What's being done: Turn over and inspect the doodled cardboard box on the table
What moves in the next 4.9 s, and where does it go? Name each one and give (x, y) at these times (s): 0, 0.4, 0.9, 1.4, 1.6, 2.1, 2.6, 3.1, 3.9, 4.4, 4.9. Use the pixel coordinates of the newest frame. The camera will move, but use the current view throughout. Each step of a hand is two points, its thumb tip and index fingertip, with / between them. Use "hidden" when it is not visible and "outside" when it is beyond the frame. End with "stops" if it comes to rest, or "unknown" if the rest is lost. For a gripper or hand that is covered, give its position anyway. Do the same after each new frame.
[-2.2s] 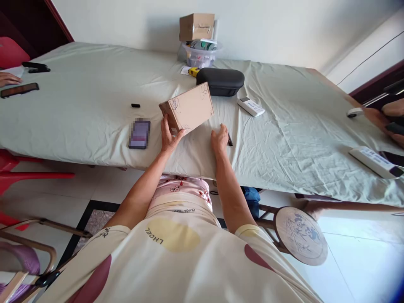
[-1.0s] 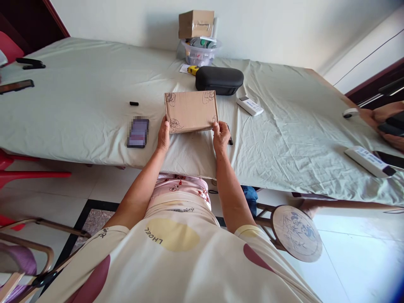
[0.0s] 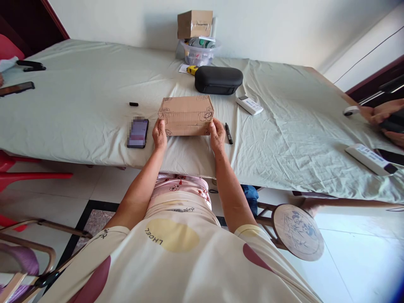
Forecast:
doodled cardboard box: (186, 116) (185, 115) (188, 110) (189, 112) (190, 113) (188, 111) (194, 106) (197, 103) (201, 105) (199, 104) (190, 114)
left hand: (161, 120)/(165, 118) (159, 120)/(163, 120) (172, 122)/(165, 111) (186, 131)/(162, 116) (185, 130)/(163, 116) (180, 128)/(160, 114) (175, 126)/(169, 113) (174, 128)/(174, 116) (180, 132)/(187, 125) (175, 129)/(180, 120) (170, 126)/(165, 121)
right hand: (211, 123)/(207, 118) (211, 123)/(206, 119) (213, 121)/(210, 118) (189, 129)/(213, 115) (192, 128)/(214, 116) (205, 127)/(206, 123) (222, 122)/(210, 130) (223, 123)/(221, 119) (209, 128)/(214, 118) (225, 121)/(225, 120) (210, 124)/(212, 125)

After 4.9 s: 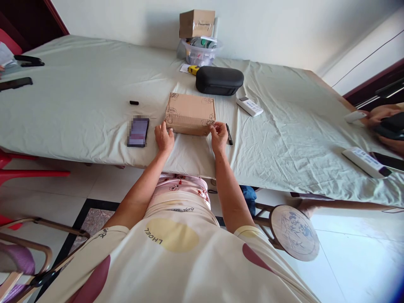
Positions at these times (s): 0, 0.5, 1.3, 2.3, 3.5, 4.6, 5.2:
left hand: (171, 126)/(165, 120) (184, 131)/(175, 115) (185, 131)/(181, 119) (176, 126)/(173, 115) (178, 131)/(177, 130) (174, 133)/(175, 136) (177, 133)/(177, 136)
right hand: (211, 124)/(213, 125) (188, 138)/(189, 138) (197, 129)/(200, 117) (201, 130)/(204, 124) (198, 133)/(202, 135) (196, 135)/(199, 140) (197, 134)/(200, 140)

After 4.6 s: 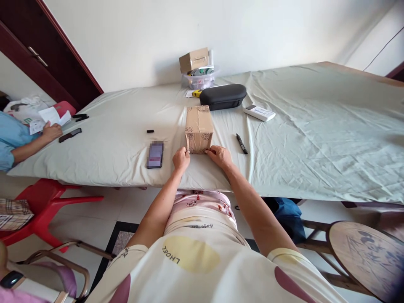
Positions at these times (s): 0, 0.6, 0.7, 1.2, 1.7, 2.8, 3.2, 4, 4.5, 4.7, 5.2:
doodled cardboard box: (199, 129) (199, 129) (199, 129) (201, 130) (199, 129) (198, 128) (200, 128) (205, 134) (204, 133) stops
left hand: (186, 152)/(187, 154) (188, 152)/(188, 155) (189, 151)/(189, 155) (187, 152)/(189, 153) (185, 152)/(181, 145) (199, 143)/(195, 134) (194, 143)/(190, 134) (186, 146)/(185, 135) stops
right hand: (206, 151)/(210, 155) (207, 150)/(212, 155) (207, 150)/(212, 155) (205, 152)/(213, 157) (200, 154)/(205, 159) (204, 155)/(201, 155) (210, 148)/(208, 148) (222, 143)/(225, 135) (223, 140)/(229, 128) (210, 141)/(212, 129) (202, 142)/(202, 129)

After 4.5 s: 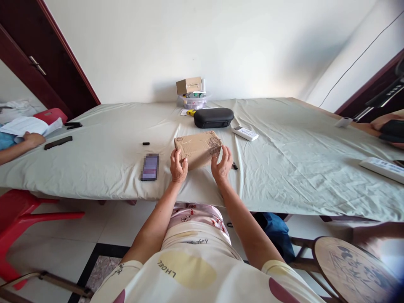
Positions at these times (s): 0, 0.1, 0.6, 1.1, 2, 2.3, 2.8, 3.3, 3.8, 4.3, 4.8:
doodled cardboard box: (198, 148) (198, 148) (197, 147) (196, 148) (196, 149) (196, 149) (195, 151) (189, 149) (190, 149) stops
left hand: (185, 159)/(179, 150) (185, 158)/(179, 150) (184, 159)/(179, 150) (183, 158)/(176, 149) (190, 160)/(175, 153) (191, 159)/(176, 155) (185, 160)/(178, 151) (193, 163)/(188, 154) (194, 163)/(192, 155) (187, 160)/(187, 152) (191, 166)/(180, 155)
right hand: (215, 155)/(221, 145) (203, 156)/(206, 145) (196, 156)/(196, 144) unknown

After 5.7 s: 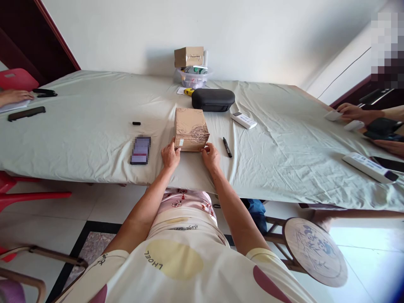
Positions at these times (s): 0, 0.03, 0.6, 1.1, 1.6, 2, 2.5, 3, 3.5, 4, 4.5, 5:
left hand: (177, 149)/(174, 139) (177, 149)/(174, 138) (184, 150)/(173, 140) (177, 151)/(168, 137) (173, 150)/(162, 138) (187, 144)/(177, 133) (187, 145)/(186, 137) (182, 144)/(185, 139) (178, 143)/(182, 138) (171, 141)/(174, 137) (181, 144)/(165, 134) (190, 147)/(169, 134)
right hand: (202, 149)/(203, 145) (203, 149)/(203, 145) (194, 149)/(203, 140) (198, 151)/(198, 148) (188, 155)/(189, 155) (188, 154)/(185, 154) (186, 151)/(185, 141) (208, 142)/(212, 133) (208, 143)/(218, 133) (208, 148)/(208, 145) (206, 145)/(210, 143) (193, 145)/(212, 138)

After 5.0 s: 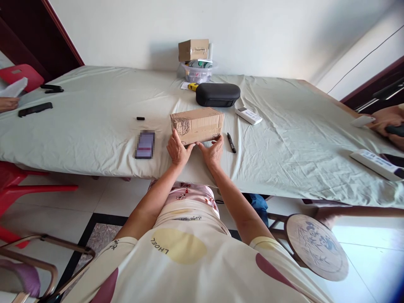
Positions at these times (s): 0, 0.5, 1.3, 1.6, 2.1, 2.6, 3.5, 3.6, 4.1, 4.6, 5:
left hand: (194, 142)/(173, 129) (181, 136)/(172, 131) (177, 143)/(174, 137) (184, 144)/(169, 131) (192, 144)/(172, 129) (185, 138)/(169, 130) (172, 140)/(172, 134) (173, 142)/(171, 134) (185, 144)/(171, 132) (185, 144)/(169, 131) (176, 144)/(169, 133)
right hand: (197, 141)/(217, 133) (225, 137)/(222, 136) (213, 146)/(213, 144) (209, 144)/(211, 139) (197, 142)/(220, 132) (215, 137)/(216, 133) (217, 139)/(216, 136) (216, 140)/(214, 136) (201, 143)/(212, 138) (204, 144)/(215, 132) (212, 147)/(212, 139)

